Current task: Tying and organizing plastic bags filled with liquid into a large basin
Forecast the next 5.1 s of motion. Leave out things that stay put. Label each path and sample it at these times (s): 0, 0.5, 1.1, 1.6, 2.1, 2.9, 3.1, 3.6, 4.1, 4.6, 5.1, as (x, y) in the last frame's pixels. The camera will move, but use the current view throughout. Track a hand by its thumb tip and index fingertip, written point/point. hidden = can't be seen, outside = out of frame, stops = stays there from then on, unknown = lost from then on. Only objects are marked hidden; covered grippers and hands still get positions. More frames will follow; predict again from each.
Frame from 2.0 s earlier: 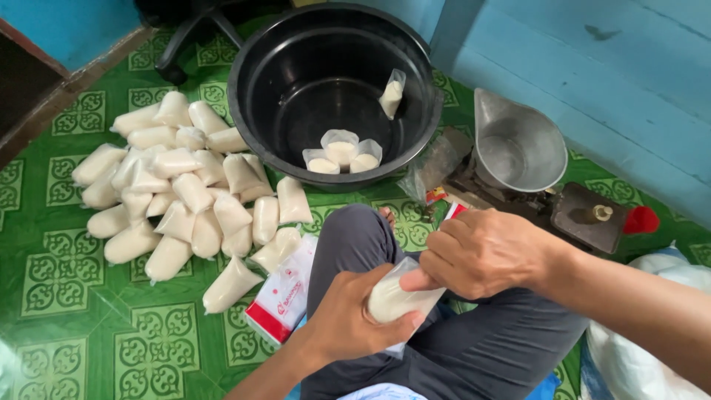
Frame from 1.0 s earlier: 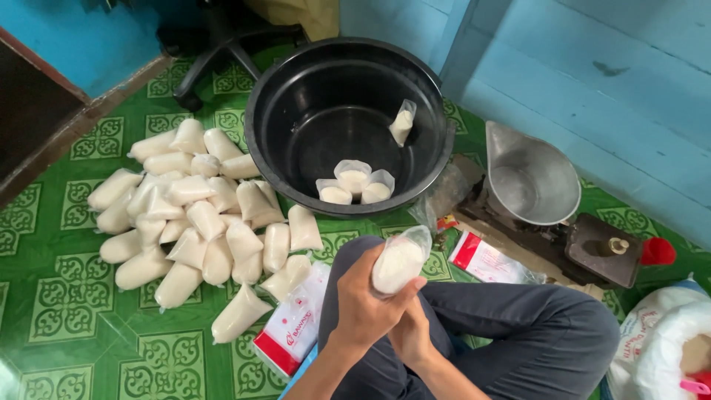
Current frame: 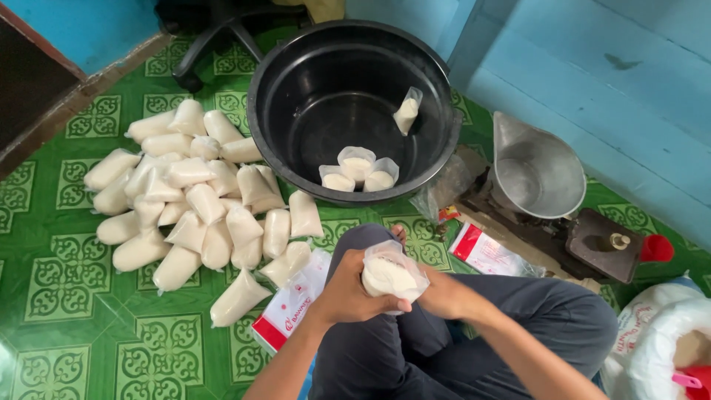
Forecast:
small clear plastic bag of white sugar: (392, 276) (392, 275) (390, 274) (388, 279) (388, 301) (379, 278) (376, 267) (365, 256) (360, 234) (356, 229) (368, 233)
left hand: (413, 313)/(404, 278) (414, 306)/(406, 271) (408, 283)/(394, 284) (410, 281)/(391, 291) (403, 310)/(400, 292) (393, 291)/(385, 262) (393, 274)/(382, 252) (365, 253)/(358, 225) (353, 233)/(349, 231) (364, 248)/(356, 192) (353, 243)/(351, 230)
right hand: (421, 261)/(400, 226) (434, 300)/(420, 279) (430, 275)/(426, 273) (382, 262)/(412, 253) (388, 272)/(414, 270) (397, 274)/(386, 238) (390, 272)/(389, 236) (378, 243)/(377, 242) (380, 230)/(378, 229) (374, 221)/(370, 221) (374, 221)/(368, 219)

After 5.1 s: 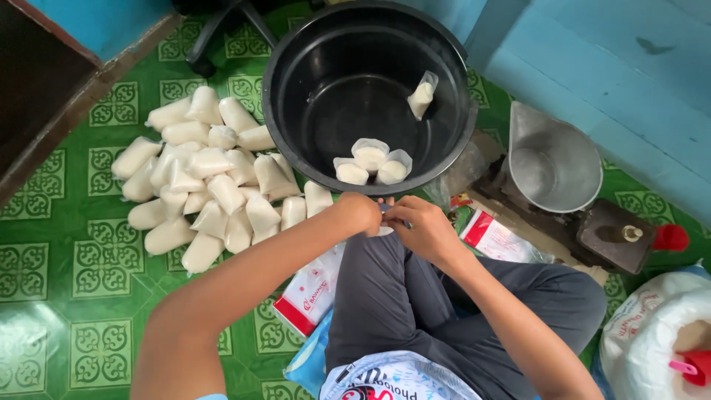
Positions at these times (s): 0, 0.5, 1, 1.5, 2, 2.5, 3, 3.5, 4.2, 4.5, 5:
small clear plastic bag of white sugar: (383, 226) (389, 220) (387, 227) (386, 233) (390, 240) (397, 254) (404, 270) (410, 272) (398, 267) (396, 255) (393, 255)
left hand: (368, 233)/(365, 218) (381, 226)/(373, 213) (399, 206)/(379, 215) (382, 222)/(377, 226) (385, 223)/(379, 213) (377, 244)/(374, 248) (378, 250)/(374, 261) (380, 256)/(378, 270) (387, 264)/(376, 275) (381, 273)/(370, 276) (393, 248)/(379, 270)
right hand: (390, 220)/(384, 218) (401, 221)/(401, 214) (389, 232)/(393, 200) (394, 236)/(399, 208) (401, 236)/(406, 220) (405, 242)/(415, 239) (412, 256)/(418, 255) (423, 263)/(427, 258) (412, 260)/(428, 273) (415, 262)/(431, 269) (406, 248)/(424, 260)

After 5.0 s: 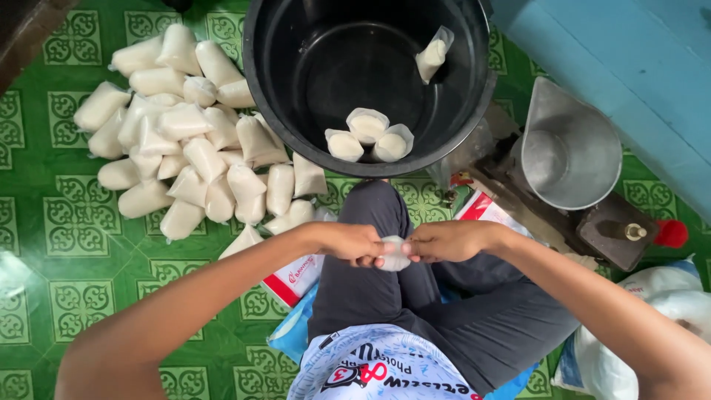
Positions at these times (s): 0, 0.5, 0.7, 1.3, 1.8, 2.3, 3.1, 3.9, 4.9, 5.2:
small clear plastic bag of white sugar: (392, 253) (389, 237) (389, 238) (417, 210) (464, 276) outside (439, 260) (447, 252) (426, 290) (396, 227)
left hand: (392, 244)/(375, 266) (384, 231)/(385, 259) (384, 237)/(386, 261) (410, 208)/(397, 228) (542, 314)/(526, 298) (504, 376)/(471, 392) (425, 239)/(402, 253) (427, 250)/(410, 264) (414, 293)/(387, 293) (383, 226)/(375, 240)
right hand: (406, 248)/(425, 263) (403, 230)/(408, 251) (403, 235)/(404, 256) (418, 223)/(408, 229) (488, 287)/(494, 292) (525, 350)/(521, 340) (478, 234)/(484, 255) (473, 252)/(481, 272) (451, 287)/(446, 270) (411, 225)/(419, 238)

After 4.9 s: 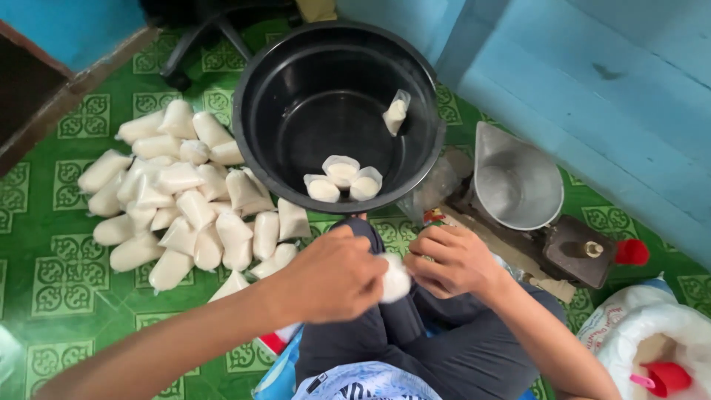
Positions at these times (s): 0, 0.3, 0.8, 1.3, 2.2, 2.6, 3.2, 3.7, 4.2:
small clear plastic bag of white sugar: (392, 278) (371, 241) (364, 240) (358, 240) (359, 238) (357, 235) stops
left hand: (382, 280)/(360, 284) (359, 239)/(354, 252) (354, 235)/(355, 251) (359, 243)/(360, 241) (362, 229)/(362, 207) (353, 232)/(355, 230) (354, 228)/(355, 228) (355, 234)/(353, 225) (355, 236)/(353, 225)
right hand: (411, 271)/(409, 263) (385, 238)/(393, 251) (377, 231)/(378, 247) (366, 250)/(365, 238) (367, 230)/(367, 220) (362, 229)/(359, 224) (363, 224)/(364, 223) (360, 228)/(359, 225) (358, 233)/(358, 232)

